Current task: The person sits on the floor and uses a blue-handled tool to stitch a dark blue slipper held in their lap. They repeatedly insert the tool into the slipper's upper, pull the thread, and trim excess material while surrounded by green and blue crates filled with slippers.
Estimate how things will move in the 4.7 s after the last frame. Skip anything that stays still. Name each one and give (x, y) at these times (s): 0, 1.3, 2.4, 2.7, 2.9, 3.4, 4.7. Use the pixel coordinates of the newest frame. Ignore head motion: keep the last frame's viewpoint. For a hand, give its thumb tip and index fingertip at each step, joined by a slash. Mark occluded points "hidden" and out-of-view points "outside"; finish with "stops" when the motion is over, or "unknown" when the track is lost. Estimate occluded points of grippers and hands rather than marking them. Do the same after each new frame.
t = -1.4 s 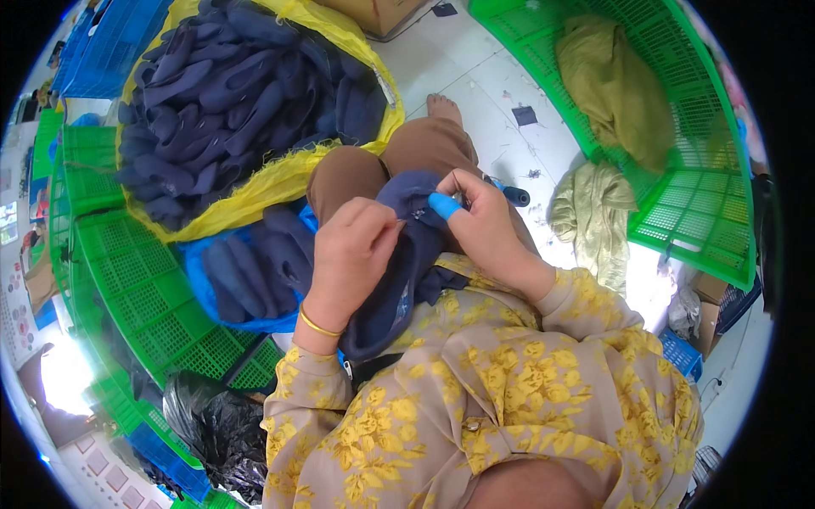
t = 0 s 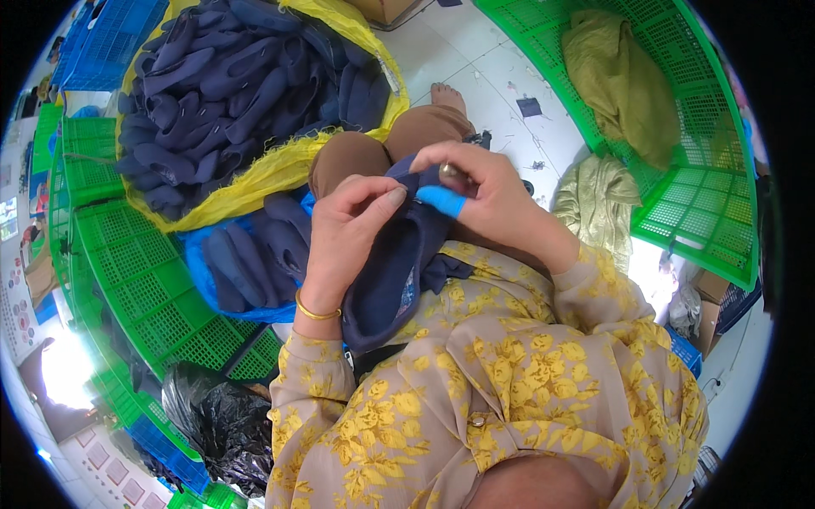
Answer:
navy slipper with bow: (392, 265) (399, 252) (398, 247) (400, 249) (398, 246) (406, 238) (410, 235)
black thread snips: (463, 186) (564, 184) (501, 205) (487, 217) (546, 219) (590, 183) (519, 184)
left hand: (398, 196)/(398, 191) (395, 190)/(399, 179) (368, 170)/(379, 195) (400, 172)/(390, 200) (386, 171)/(384, 194) (402, 209)/(397, 170) (396, 152)/(396, 178)
right hand: (434, 192)/(423, 170) (549, 179)/(544, 175) (479, 206)/(474, 189) (470, 224)/(480, 223) (520, 218)/(530, 228) (572, 182)/(572, 174) (478, 191)/(503, 211)

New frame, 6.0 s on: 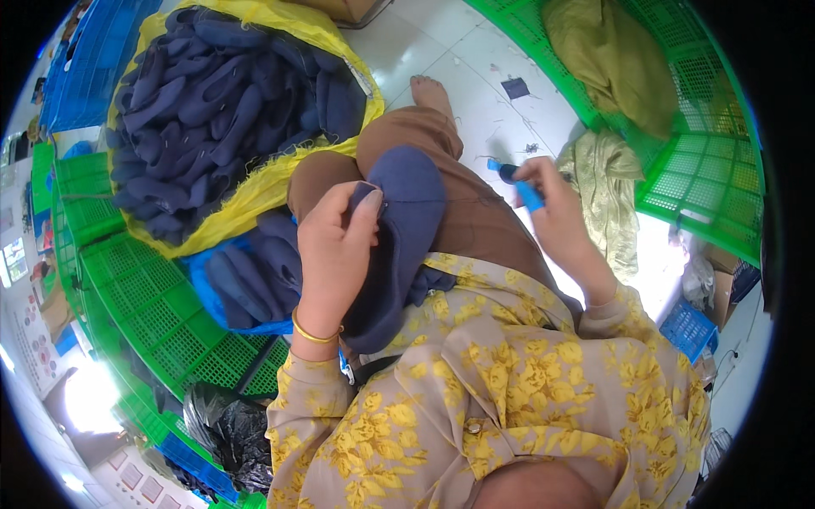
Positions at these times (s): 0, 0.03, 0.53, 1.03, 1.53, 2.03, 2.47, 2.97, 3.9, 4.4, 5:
navy slipper with bow: (397, 244) (397, 244) (391, 255) (388, 255) (388, 257) (392, 260) (391, 262) (391, 269) (420, 237) (426, 242) (412, 258)
black thread snips: hidden hidden (432, 213) (430, 213) (435, 211) (467, 182) (471, 185) (443, 176) hidden hidden (678, 379)
left hand: (379, 198)/(376, 193) (373, 197)/(375, 196) (370, 198)/(374, 194) (374, 197)/(378, 196) (375, 194)/(380, 197) (379, 197)/(389, 198) (384, 199)/(395, 198) (391, 202)/(398, 202) (408, 182)/(410, 183) (420, 190)/(407, 190) (405, 227)/(408, 225)
right hand: (524, 193)/(522, 179) (507, 196)/(505, 183) (441, 224)/(430, 224) (428, 224)/(423, 219) (433, 220)/(415, 211) (439, 220)/(419, 207) (434, 220)/(423, 206) (415, 212)/(403, 195) unknown

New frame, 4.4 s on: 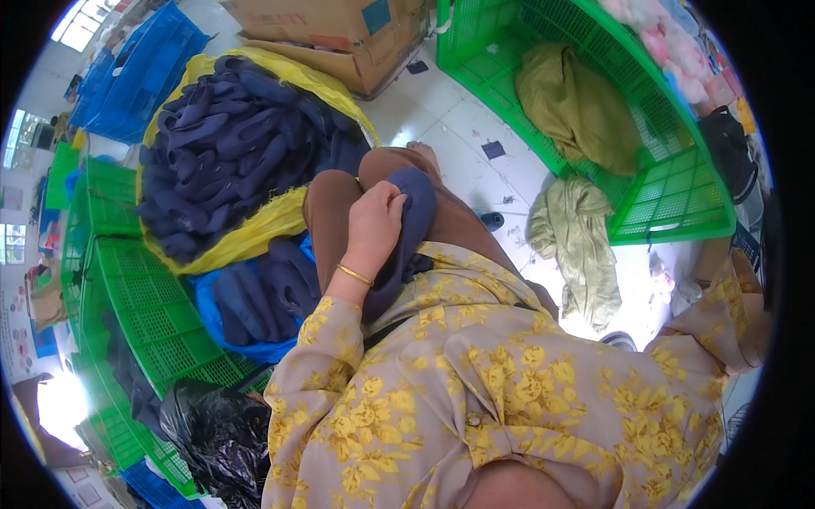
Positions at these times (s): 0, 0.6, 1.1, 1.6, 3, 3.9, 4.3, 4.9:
navy slipper with bow: (407, 237) (396, 241) (387, 243) (400, 223) (408, 224) (401, 210) (401, 228) (410, 217)
black thread snips: hidden (580, 192) (439, 169) (516, 163) hidden (462, 198) (441, 207) (479, 147)
left hand: (403, 194)/(394, 196) (391, 215)/(393, 215) (384, 214)/(387, 216) (369, 215)/(375, 215) (395, 210)/(385, 208) (411, 234)/(410, 237) (394, 229)/(393, 230) (402, 216)/(399, 215)

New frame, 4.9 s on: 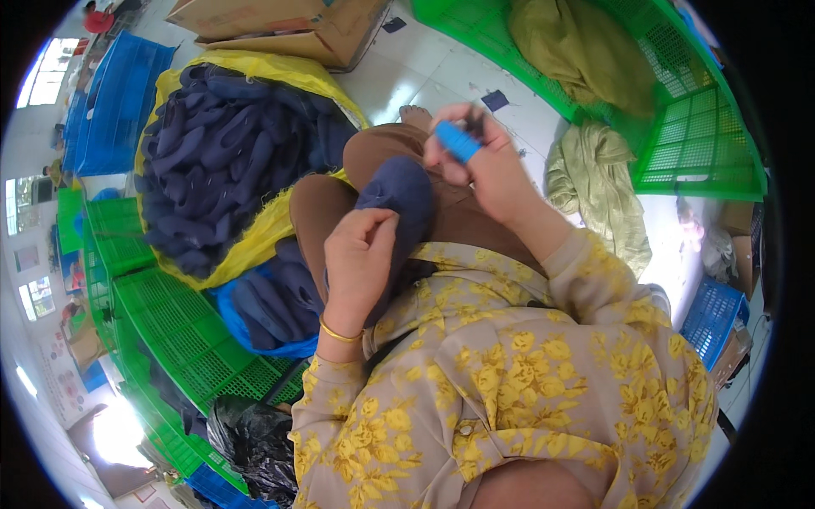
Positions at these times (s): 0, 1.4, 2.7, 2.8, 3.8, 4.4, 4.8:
navy slipper with bow: (402, 219) (407, 219) (385, 243) (382, 243) (272, 302) hidden hidden
black thread snips: (469, 127) (732, 127) (435, 196) (441, 208) (378, 181) (420, 145) (682, 85)
left hand: (393, 221)/(390, 219) (394, 203)/(393, 198) (361, 234)/(351, 207) (345, 236)/(343, 225) (279, 332)/(274, 328) (193, 326)/(192, 322) (303, 284)/(306, 282)
right hand: (448, 132)/(440, 126) (727, 105)/(721, 91) (426, 210)/(409, 195) (448, 212)/(428, 202) (368, 196)/(371, 197) (405, 154)/(405, 153) (680, 75)/(683, 87)

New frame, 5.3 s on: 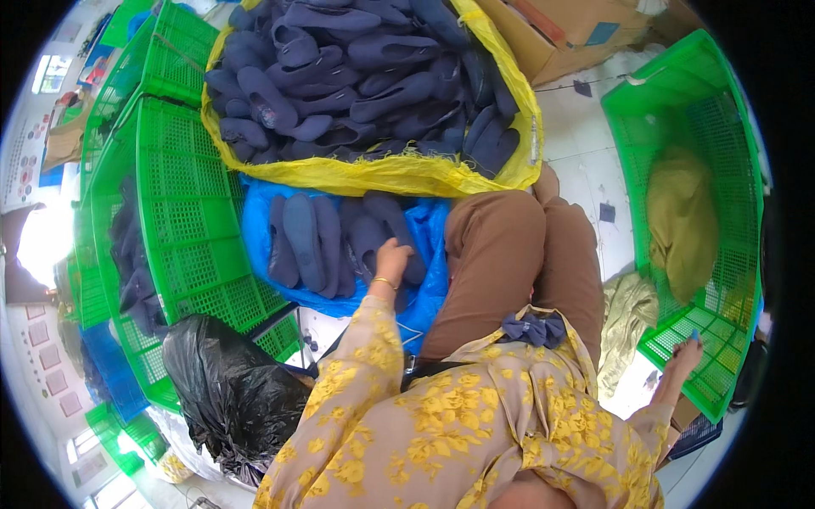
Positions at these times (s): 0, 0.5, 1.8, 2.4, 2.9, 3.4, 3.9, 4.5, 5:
plain navy slipper: (392, 232) (478, 207) (545, 274) stops
black thread snips: (694, 338) (672, 289) (614, 369) (606, 377) (630, 375) (628, 384) (594, 416) (582, 424) (579, 419)
navy bow with rhinestone: hidden hidden (579, 366) (578, 368) (572, 382) (560, 406) (545, 430) (541, 433) (536, 429)
sewing needle with thread: hidden hidden hidden hidden hidden (573, 404) (553, 430) (547, 433) hidden
left hand: (408, 249)/(406, 247) (439, 284)/(450, 274) (573, 367)/(575, 355) (575, 380)/(585, 359) (560, 388)/(575, 369) (543, 404)/(561, 397) (526, 422)/(539, 426) (520, 423)/(533, 428) (523, 420)/(536, 420)
right hand: (696, 333)/(695, 332) (661, 283)/(665, 275) (591, 370)/(593, 360) (585, 381)/(596, 363) (581, 395)/(591, 391) (594, 408)/(590, 406) (579, 431)/(567, 430) (572, 436)/(559, 435) (574, 428)/(556, 431)

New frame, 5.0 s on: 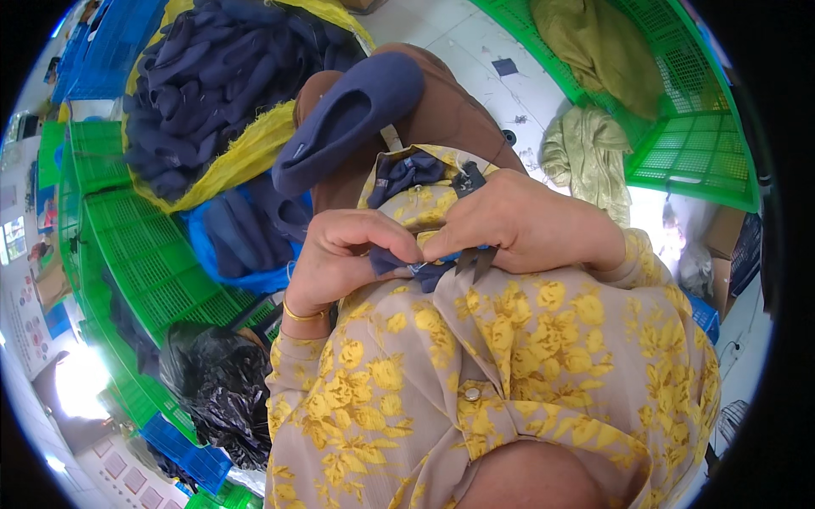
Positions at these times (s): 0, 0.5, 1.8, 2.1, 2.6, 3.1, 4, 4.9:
black thread snips: (472, 229) (474, 222) (464, 184) (468, 181) (587, 65) hidden (546, 127) (670, 44)
navy bow with rhinestone: (415, 267) (421, 260) (417, 213) (424, 212) (417, 194) (367, 185) (391, 110) (294, 140)
left hand: (401, 267)/(408, 255) (414, 263)/(419, 245) (418, 218)/(418, 208) (424, 215)/(422, 211) (406, 202)/(411, 194) (357, 185)/(365, 184) (381, 121)/(373, 112) (244, 160)/(264, 151)
right hand: (483, 248)/(436, 255) (481, 248)/(434, 253) (453, 215)/(434, 199) (460, 209)/(436, 188) (580, 64)/(564, 54) unknown

